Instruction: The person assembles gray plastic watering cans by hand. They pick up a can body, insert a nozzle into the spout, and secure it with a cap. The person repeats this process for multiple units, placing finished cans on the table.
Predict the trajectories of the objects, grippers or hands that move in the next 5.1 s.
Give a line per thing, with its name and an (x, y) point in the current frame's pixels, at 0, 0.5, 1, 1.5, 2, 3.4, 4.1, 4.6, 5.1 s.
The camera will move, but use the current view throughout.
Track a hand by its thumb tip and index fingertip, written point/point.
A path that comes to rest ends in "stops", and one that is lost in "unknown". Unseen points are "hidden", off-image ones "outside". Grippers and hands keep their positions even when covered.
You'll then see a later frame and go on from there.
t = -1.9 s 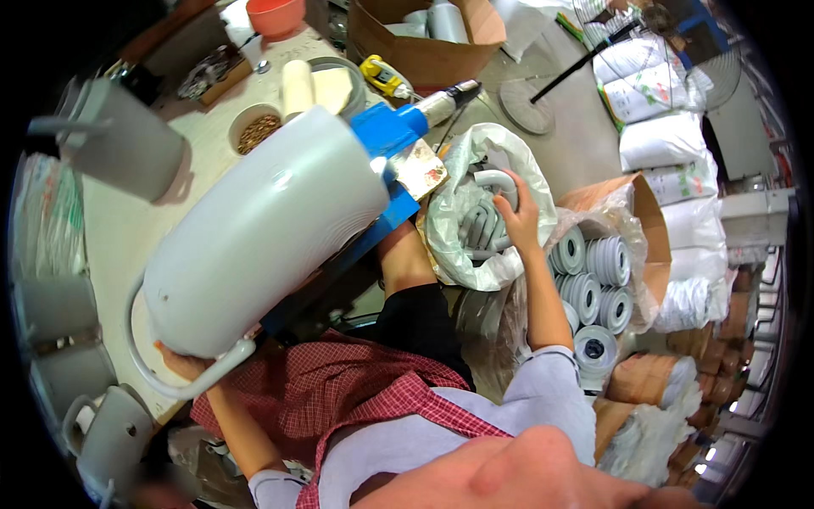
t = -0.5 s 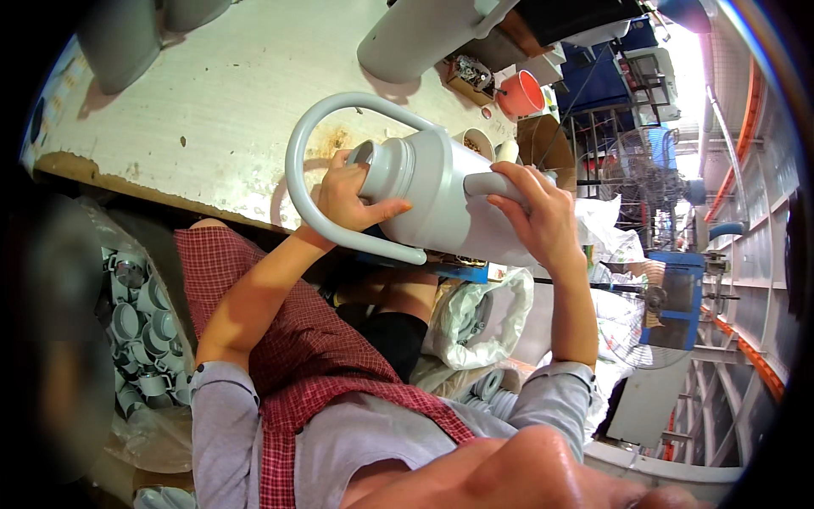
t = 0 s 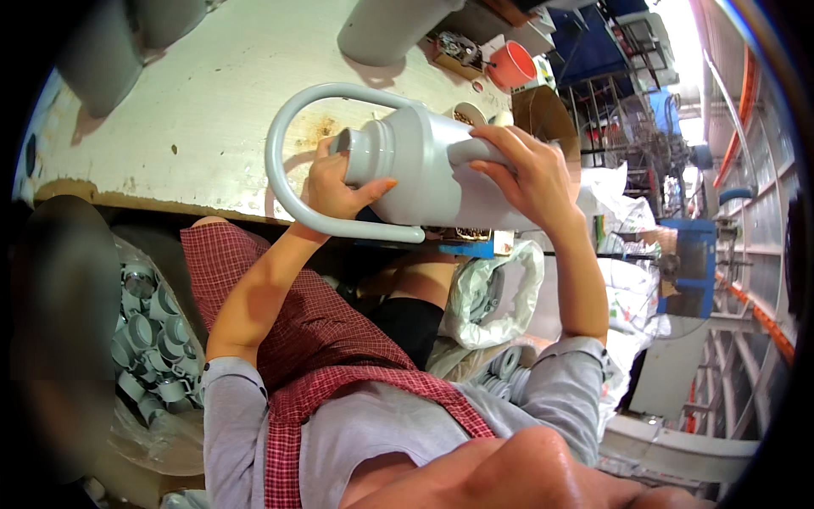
gray plastic can body with loop handle: (445, 172) (347, 168) (252, 211) (248, 213) (259, 213) (342, 198) (336, 183) (357, 180) (332, 189)
gray plastic side handle: (481, 151) (355, 71) (175, 125) (183, 135) (189, 132) (297, 108) (346, 106) (373, 110) (331, 103)
left hand: (393, 182)/(373, 167) (166, 173)/(187, 166) (99, 280)/(119, 242) (100, 286)/(117, 254) (104, 286)/(124, 254) (131, 227)/(167, 210) (161, 183)/(193, 194) (167, 171)/(197, 196) (146, 180)/(164, 189)
right hand: (476, 164)/(482, 133) (512, 206)/(533, 195) (472, 220)/(474, 216) (444, 152)/(448, 147) (444, 177)/(455, 170) (475, 207)/(486, 185) (475, 137)/(494, 91) (461, 149)/(464, 114) (446, 155)/(458, 120)

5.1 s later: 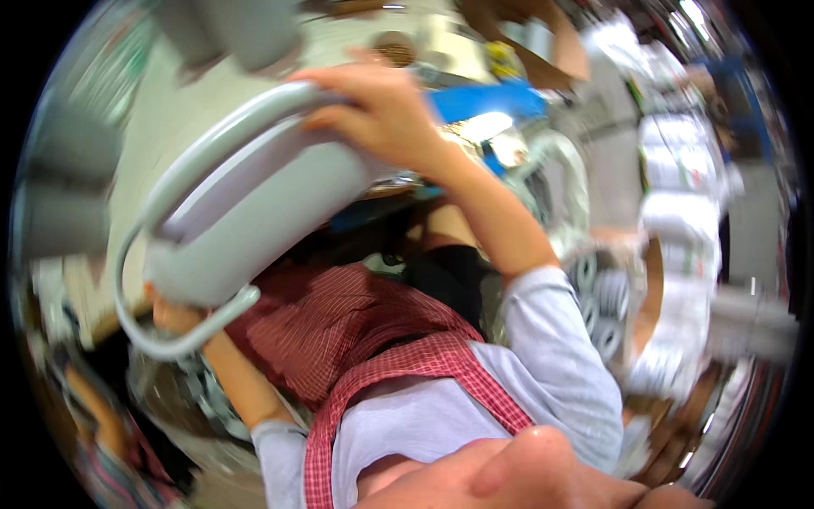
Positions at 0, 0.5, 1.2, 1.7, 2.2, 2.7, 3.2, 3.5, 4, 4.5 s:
gray plastic can body with loop handle: (267, 210) (225, 187) (185, 268) (307, 290) (282, 311) (230, 325) (244, 305) (151, 377) (78, 280) (48, 249)
gray plastic can body with loop handle: (245, 8) (245, 8) (245, 8) (245, 8) (245, 8) (245, 8) (245, 8) (245, 8) (216, 19) (309, 313)
gray plastic side handle: (216, 146) (185, 139) (87, 277) (222, 272) (201, 313) (144, 354) (143, 315) (194, 433) (66, 232) (43, 281)
round gray threaded base cap: hidden hidden (548, 313) (424, 259) (374, 268) (288, 224) (269, 296) (193, 298) hidden hidden
left hand: (150, 287)/(168, 282) (140, 282)/(156, 265) (128, 383)/(130, 361) (207, 375)/(219, 352) (192, 430)/(199, 407) (183, 453)/(179, 428) (182, 419)/(184, 399) unknown
right hand: (312, 123)/(296, 84) (297, 138)/(295, 96) (546, 323)/(559, 295) (426, 319)/(435, 248) (389, 336)/(372, 268) (307, 223)/(285, 127) (334, 362)/(281, 268) (161, 234)/(180, 223) outside (175, 230)/(151, 197)

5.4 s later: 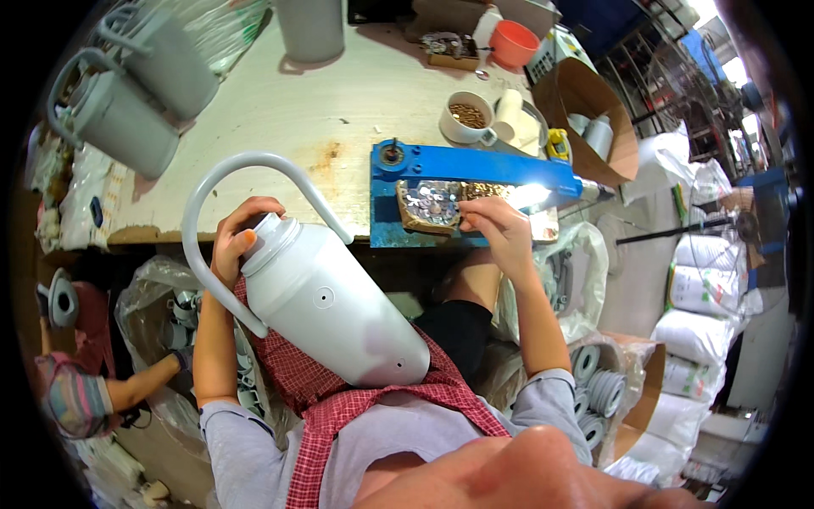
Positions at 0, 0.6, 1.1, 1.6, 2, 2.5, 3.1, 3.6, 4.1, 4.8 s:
gray plastic can body with loop handle: (333, 305) (322, 302) (327, 300) (327, 304) (314, 309) (295, 270) (439, 168) (452, 172) (409, 176) (412, 173)
small brass screw: (460, 207) (383, 146) (396, 140) (396, 140) (396, 140) (396, 140) hidden hidden hidden hidden
small silver metal washer: hidden hidden hidden hidden (443, 190) (406, 130) hidden hidden hidden hidden
left hand: (251, 234)/(280, 215) (234, 238)/(261, 218) (252, 242)/(261, 211) (251, 246)/(245, 254) (226, 270)/(219, 278) (156, 273)/(179, 268) (301, 190)/(319, 193) (325, 189)/(335, 200) (283, 186)/(292, 168) (285, 181)/(298, 175)
right hand: (472, 210)/(469, 202) (395, 142)/(415, 139) (439, 196)/(438, 191) (437, 186)/(441, 177) (453, 199)/(447, 192) (417, 143)/(412, 132) (539, 211)/(546, 198) (547, 210)/(553, 198) (534, 251)/(543, 245) (574, 279)/(588, 268)

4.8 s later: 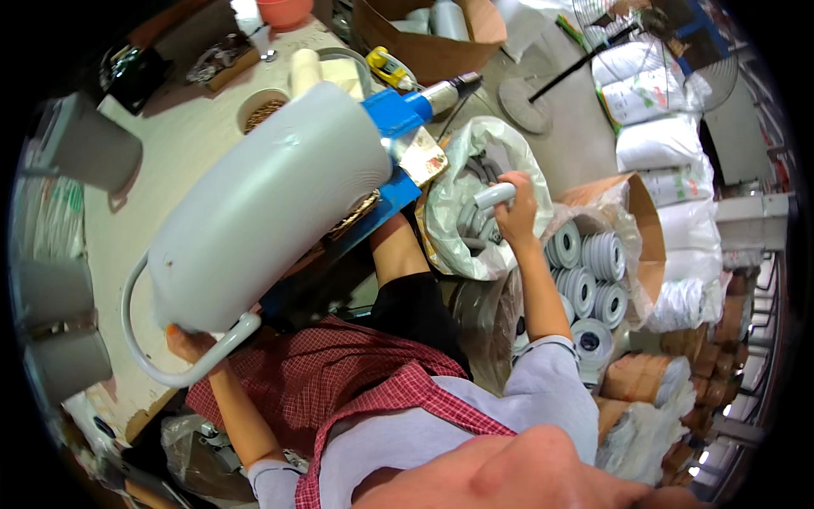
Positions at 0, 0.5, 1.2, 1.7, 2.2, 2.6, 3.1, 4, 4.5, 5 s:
gray plastic can body with loop handle: (267, 206) (239, 224) (216, 252) (218, 250) (218, 250) (217, 254) (199, 272) (223, 348) (224, 346) (225, 356)
gray plastic side handle: (496, 195) (217, 210) (181, 224) (186, 219) (190, 214) (181, 228) (122, 256) (140, 335) (144, 330) (138, 341)
left hand: (168, 325)/(176, 302) (202, 292)/(204, 280) (209, 287)/(200, 278) (209, 288)/(204, 275) (209, 286)/(203, 275) (205, 290)/(203, 276) (144, 315)/(165, 310) (181, 456)/(184, 432) (180, 454)/(182, 430) (181, 464)/(181, 437)
right hand: (496, 193)/(503, 176) (241, 218)/(194, 180) (201, 227)/(153, 209) (209, 220)/(154, 202) (211, 215)/(163, 200) (199, 230)/(154, 216) (143, 277)/(110, 250) (277, 249)/(268, 242) (192, 245)/(194, 234) (288, 249)/(278, 236)

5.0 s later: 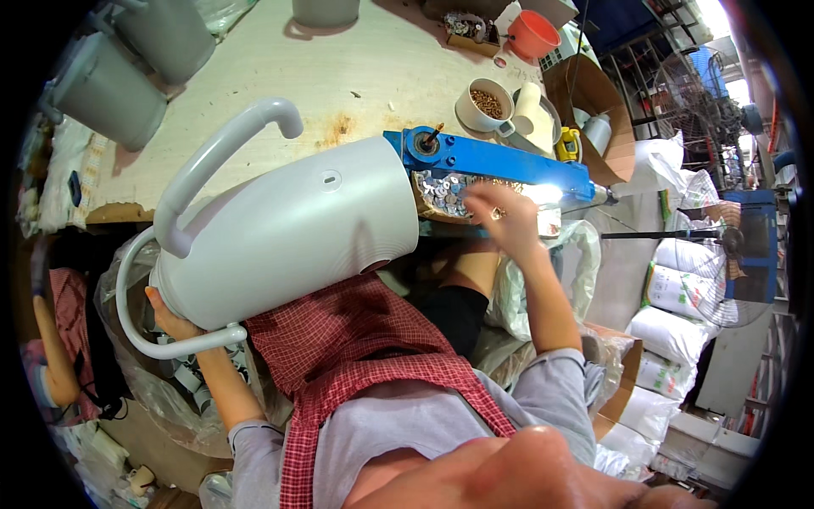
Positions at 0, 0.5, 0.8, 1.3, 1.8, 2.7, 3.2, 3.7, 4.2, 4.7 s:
gray plastic can body with loop handle: (290, 232) (288, 229) (295, 219) (333, 186) (363, 176) (351, 177) (352, 184) (333, 186) (324, 148) (280, 124)
gray plastic side handle: (219, 146) (214, 146) (222, 136) (276, 92) (324, 91) (355, 92) (356, 100) (304, 95) (271, 49) (257, 25)
small silver metal washer: hidden (456, 188) (448, 118) hidden hidden hidden hidden hidden hidden hidden
left hand: (146, 290)/(167, 265) (145, 288)/(168, 265) (149, 282)/(172, 260) (164, 233)/(192, 215) (204, 194)/(235, 196) (190, 194)/(223, 201) (192, 204)/(222, 201) (192, 201)/(200, 199) (175, 183)/(190, 180) (163, 165)/(171, 155)
right hand: (463, 199)/(466, 184) (467, 195)/(463, 182) (461, 128)/(455, 112) (479, 182)/(485, 164) (491, 185)/(495, 179) (444, 123)/(438, 96) (447, 128)/(447, 94) (424, 131)/(424, 99) (401, 113)/(421, 86) (471, 452)/(502, 436)

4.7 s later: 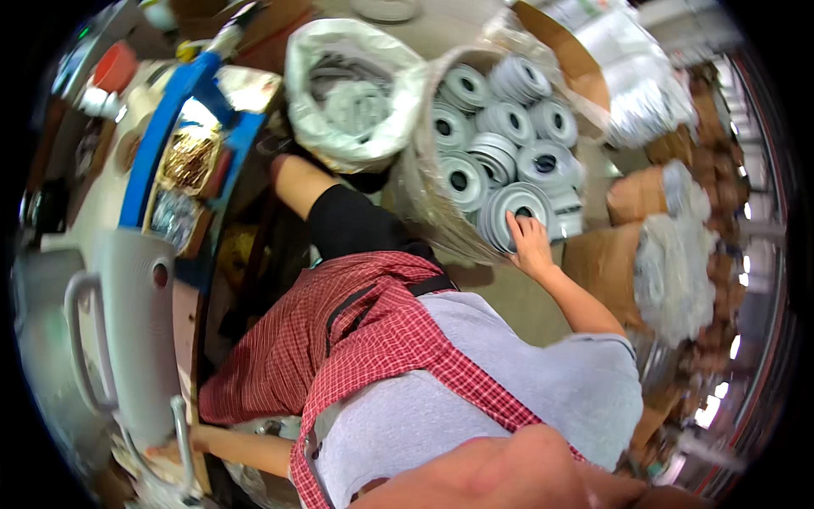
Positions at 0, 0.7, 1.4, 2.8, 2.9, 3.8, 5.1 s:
gray plastic can body with loop handle: (137, 333) (192, 365) (195, 406) (145, 490) (138, 482) stops
gray plastic can body with loop handle: (54, 304) (54, 304) (54, 304) (111, 404) (148, 419) (221, 382) (216, 389)
gray plastic side handle: (76, 341) (142, 414) (161, 452) (110, 447) stops
round gray threaded base cap: (518, 216) (113, 443) (130, 341) hidden hidden hidden hidden
small brass screw: hidden hidden hidden hidden hidden (204, 133) (138, 217)
left hand: (151, 436)/(149, 426) (232, 485)/(219, 466) outside/(236, 500) unknown
right hand: (513, 256)/(512, 218) (169, 367)/(104, 348) (91, 371)/(67, 334) unknown

